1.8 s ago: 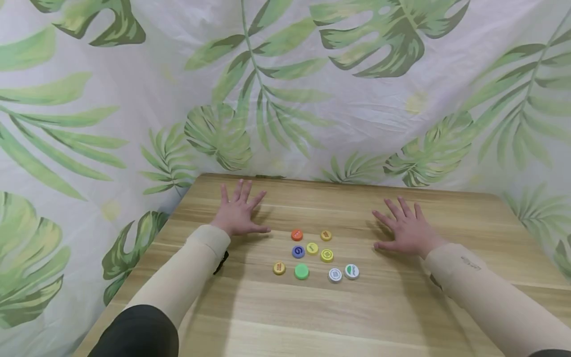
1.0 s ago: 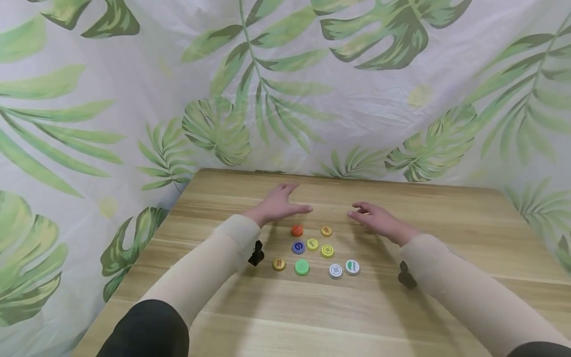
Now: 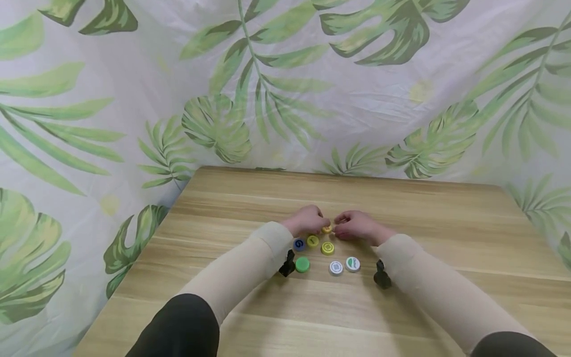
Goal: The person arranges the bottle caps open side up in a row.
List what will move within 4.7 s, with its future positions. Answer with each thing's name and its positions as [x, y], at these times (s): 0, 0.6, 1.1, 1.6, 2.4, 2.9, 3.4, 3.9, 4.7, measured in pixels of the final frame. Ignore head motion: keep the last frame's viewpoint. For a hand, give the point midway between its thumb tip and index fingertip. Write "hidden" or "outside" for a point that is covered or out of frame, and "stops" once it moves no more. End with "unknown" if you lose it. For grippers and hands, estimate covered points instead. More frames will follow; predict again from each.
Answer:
gold bottle cap: [327, 228] [328, 226] [322, 213] [320, 206] [305, 195] [296, 193] [294, 199] [294, 204] [296, 205]
left hand: [314, 221] [315, 225] [309, 213] [308, 202] [292, 189] [282, 192] [281, 195] [283, 199] [278, 209]
right hand: [323, 226] [319, 229] [312, 214] [313, 204] [299, 194] [289, 191] [289, 197] [289, 204] unknown

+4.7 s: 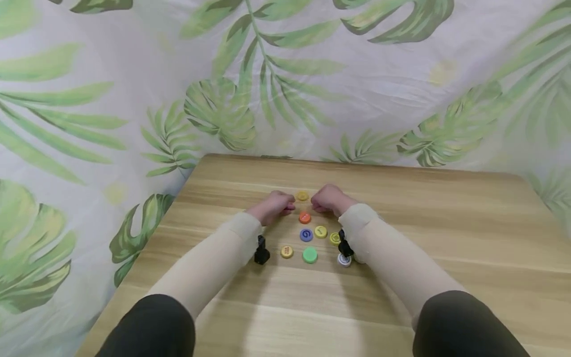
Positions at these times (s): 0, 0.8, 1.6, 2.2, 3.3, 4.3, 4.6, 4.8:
red-orange bottle cap: [304, 218] [306, 217] [306, 191] [314, 186] [317, 197] stops
left hand: [284, 200] [292, 214] [293, 186] [300, 179] [297, 177] [290, 197] [298, 211] [302, 212]

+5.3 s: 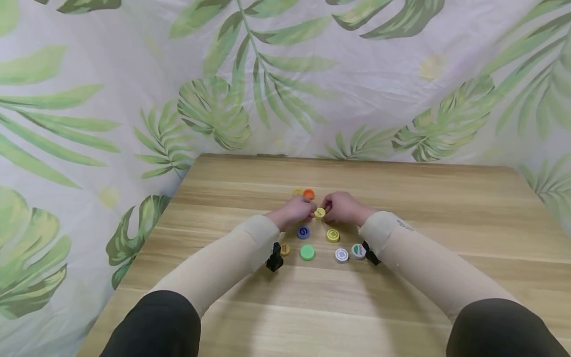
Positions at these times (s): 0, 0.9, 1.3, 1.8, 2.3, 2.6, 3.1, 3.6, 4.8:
pale yellow bottle cap: [319, 212] [317, 189] [321, 186] [328, 192] [328, 193] [326, 196] [320, 195] stops
blue bottle cap: [303, 232] [303, 232] [303, 232] [303, 232] [303, 232] [303, 232] [303, 232] [303, 232] [319, 194]
left hand: [304, 209] [302, 185] [305, 176] [315, 181] [314, 181] [299, 173] [285, 180] [286, 211] [304, 189]
right hand: [314, 215] [310, 190] [315, 183] [320, 189] [320, 192] [318, 192] [314, 193] [301, 221] [311, 193]

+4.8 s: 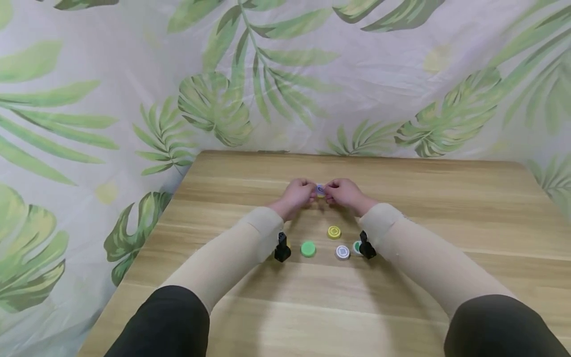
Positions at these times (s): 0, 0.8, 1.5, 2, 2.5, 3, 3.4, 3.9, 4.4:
blue bottle cap: [320, 190] [330, 183] [341, 192] [338, 193] [333, 193] stops
yellow bottle cap with ring logo: [334, 232] [334, 232] [334, 232] [334, 232] [334, 232] [334, 232] [334, 227] [330, 212] [329, 204]
left hand: [305, 186] [315, 177] [329, 185] [312, 177] [305, 188] [310, 212] [315, 215] [315, 208] [316, 199]
right hand: [312, 190] [323, 180] [332, 189] [330, 189] [327, 188] [324, 218] [324, 229] [320, 215] [320, 202]

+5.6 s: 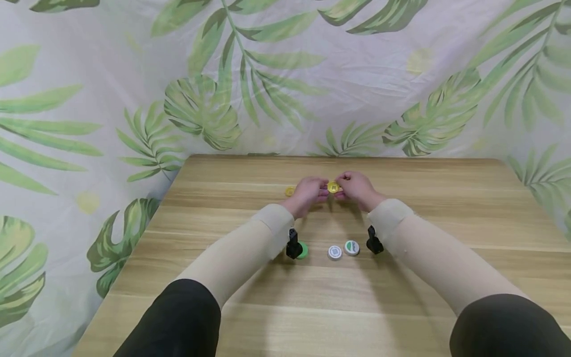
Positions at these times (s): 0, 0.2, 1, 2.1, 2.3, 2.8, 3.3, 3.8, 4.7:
gold bottle cap: [277, 249] [277, 249] [277, 249] [277, 249] [277, 249] [277, 249] [307, 220] [315, 212] [315, 210]
left hand: [315, 182] [317, 182] [328, 184] [296, 188] [284, 193] [261, 235] [290, 218] [300, 212] [302, 212]
right hand: [324, 182] [327, 181] [333, 188] [329, 190] [331, 193] [318, 207] [313, 211] [307, 216] [307, 216]

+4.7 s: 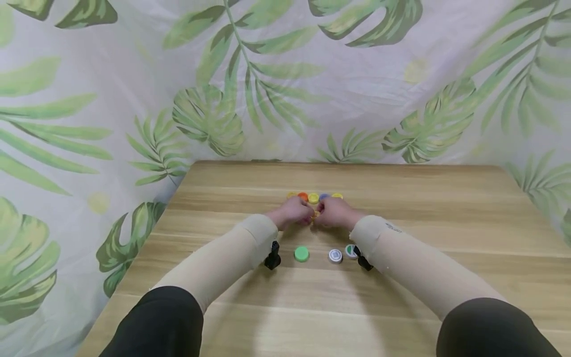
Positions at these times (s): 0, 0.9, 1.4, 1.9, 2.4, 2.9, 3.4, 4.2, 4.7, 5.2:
gold bottle cap: [316, 213] [323, 195] [334, 190] [345, 190] [353, 194] [356, 198] [351, 198] [348, 198] hidden hidden
green bottle cap: [302, 254] [302, 254] [302, 254] [302, 254] [302, 254] [302, 254] [302, 254] [302, 254] [308, 234] [314, 219]
left hand: [303, 215] [310, 189] [318, 182] [328, 179] [340, 184] [344, 187] [320, 180] [280, 230] [297, 224] [299, 208]
right hand: [308, 219] [316, 191] [327, 179] [339, 178] [344, 183] [343, 189] [339, 191] [337, 194] [329, 210] [317, 211]

